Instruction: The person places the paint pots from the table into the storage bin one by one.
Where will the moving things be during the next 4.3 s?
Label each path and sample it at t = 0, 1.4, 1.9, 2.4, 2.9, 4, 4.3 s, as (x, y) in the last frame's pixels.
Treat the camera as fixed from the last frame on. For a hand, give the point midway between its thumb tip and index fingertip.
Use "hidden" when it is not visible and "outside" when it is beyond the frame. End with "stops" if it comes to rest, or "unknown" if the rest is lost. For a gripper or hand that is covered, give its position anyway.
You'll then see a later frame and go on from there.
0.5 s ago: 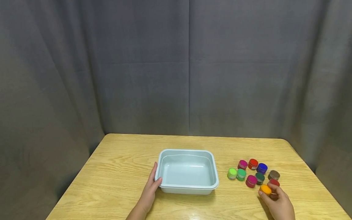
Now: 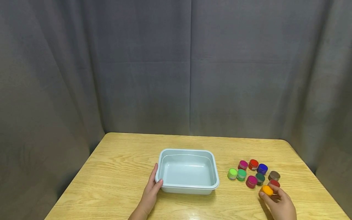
orange paint pot: (266, 192) (208, 159) (192, 156) (182, 156) (174, 160) (170, 165) (170, 166)
right hand: (260, 183) (205, 155) (190, 153) (180, 153) (172, 157) (170, 162) (172, 161)

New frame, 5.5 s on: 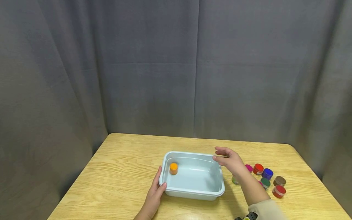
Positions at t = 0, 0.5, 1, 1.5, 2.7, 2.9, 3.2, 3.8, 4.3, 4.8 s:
dark red paint pot: (279, 191) (279, 191) (279, 191) (279, 191) (280, 191) (280, 190) (280, 185) (262, 171) (240, 164) (218, 161)
right hand: (212, 150) (246, 156) (266, 166) (275, 177) (273, 182) (273, 181) (272, 177) (257, 165) (235, 159) (214, 156)

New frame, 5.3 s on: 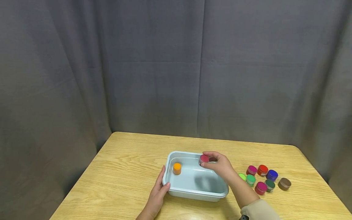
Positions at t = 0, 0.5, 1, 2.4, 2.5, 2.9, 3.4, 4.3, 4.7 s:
dark red paint pot: (204, 160) (194, 161) (189, 163) (186, 170) stops
right hand: (201, 156) (192, 158) (186, 161) (188, 164) (190, 164) (197, 162) (208, 158) (246, 157) (262, 159)

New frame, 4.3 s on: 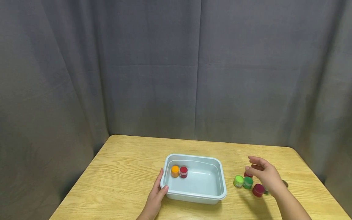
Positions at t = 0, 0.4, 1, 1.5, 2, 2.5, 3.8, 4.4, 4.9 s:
brown paint pot: (285, 184) (285, 184) (285, 184) (285, 184) (281, 185) (282, 184) (261, 164) (239, 161) (222, 159)
right hand: (243, 159) (259, 161) (274, 167) (277, 175) (275, 177) (275, 176) (256, 158) (235, 156) (219, 155)

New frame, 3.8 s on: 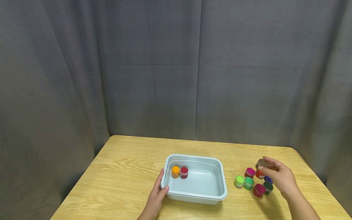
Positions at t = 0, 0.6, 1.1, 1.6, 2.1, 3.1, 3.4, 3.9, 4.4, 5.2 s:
brown paint pot: (262, 164) (240, 161) (223, 160) (207, 161) (198, 164) (193, 171) stops
right hand: (257, 158) (235, 156) (219, 155) (204, 157) (195, 161) (191, 169) (191, 169) (194, 166) (201, 159) (228, 156)

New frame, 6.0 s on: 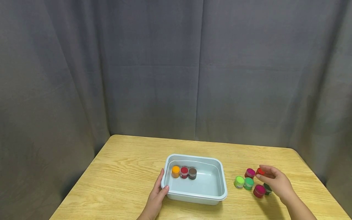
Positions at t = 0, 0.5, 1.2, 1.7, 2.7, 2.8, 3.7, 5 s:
dark green paint pot: (267, 189) (267, 189) (267, 189) (269, 187) (265, 177) (263, 175) (231, 165) (203, 167)
right hand: (254, 166) (260, 173) (261, 178) (260, 180) (259, 171) (257, 169) (227, 160) (200, 164)

